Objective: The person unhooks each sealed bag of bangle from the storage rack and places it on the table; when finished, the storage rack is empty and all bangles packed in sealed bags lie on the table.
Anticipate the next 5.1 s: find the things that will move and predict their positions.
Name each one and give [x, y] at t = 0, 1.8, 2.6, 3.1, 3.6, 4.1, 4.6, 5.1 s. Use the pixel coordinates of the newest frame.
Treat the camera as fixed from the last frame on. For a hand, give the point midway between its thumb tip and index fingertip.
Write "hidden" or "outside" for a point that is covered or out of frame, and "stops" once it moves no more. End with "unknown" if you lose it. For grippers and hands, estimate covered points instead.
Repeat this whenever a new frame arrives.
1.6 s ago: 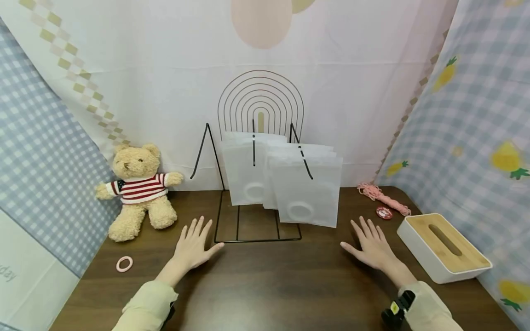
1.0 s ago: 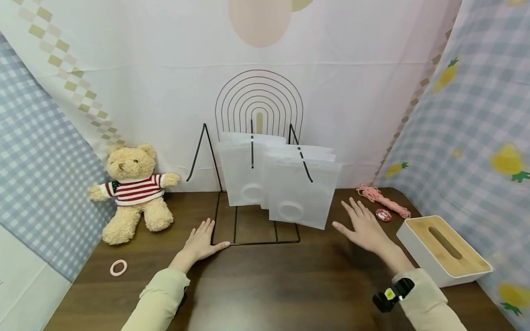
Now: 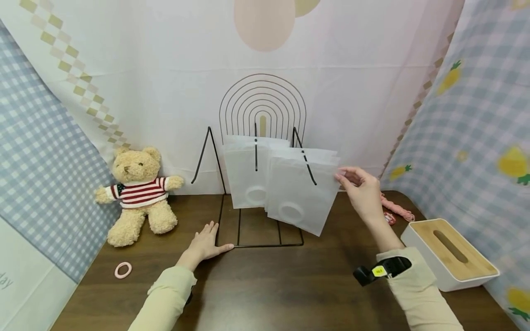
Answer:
white sealed bag with pale bangle: [301, 195] [362, 231] [352, 228] stops
white sealed bag with dark bangle: hidden [299, 190] [299, 190] [299, 190] [295, 189] [304, 205] [320, 229] [365, 281]
right hand: [338, 173] [387, 191] [365, 179] [347, 168] [334, 166] [343, 177] [364, 200] [394, 230]

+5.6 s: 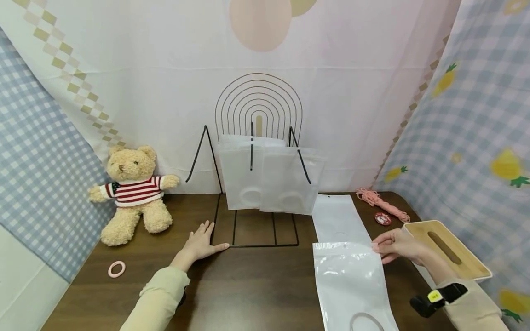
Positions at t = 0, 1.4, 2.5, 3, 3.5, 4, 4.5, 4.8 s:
white sealed bag with dark bangle: [353, 291] [346, 308] stops
white sealed bag with pale bangle: [291, 180] [291, 180] [296, 195] [299, 229] [286, 266] [283, 292] [284, 298] [284, 299]
right hand: [374, 248] [359, 233] [327, 170] [337, 199] [314, 221] [300, 245] [301, 256] [298, 250]

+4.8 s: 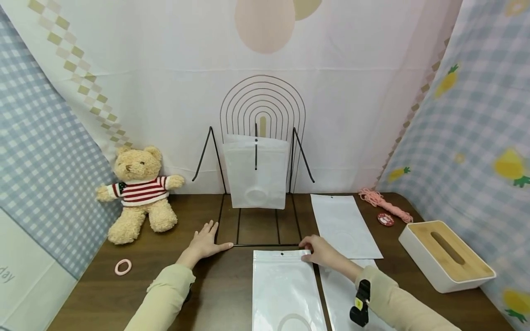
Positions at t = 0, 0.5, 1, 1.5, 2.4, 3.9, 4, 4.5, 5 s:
white sealed bag with pale bangle: [256, 177] [256, 177] [256, 177] [256, 177] [259, 192] hidden hidden hidden [216, 293]
right hand: [301, 249] [293, 228] stops

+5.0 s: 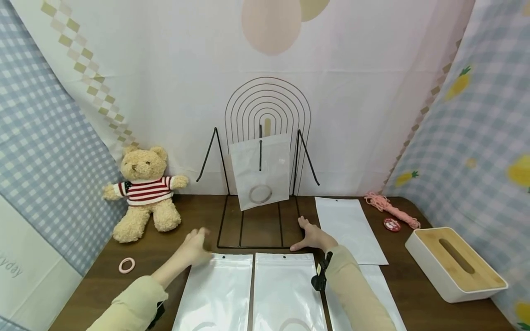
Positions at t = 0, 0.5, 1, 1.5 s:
white sealed bag with dark bangle: [261, 171] [260, 171] [266, 190] hidden

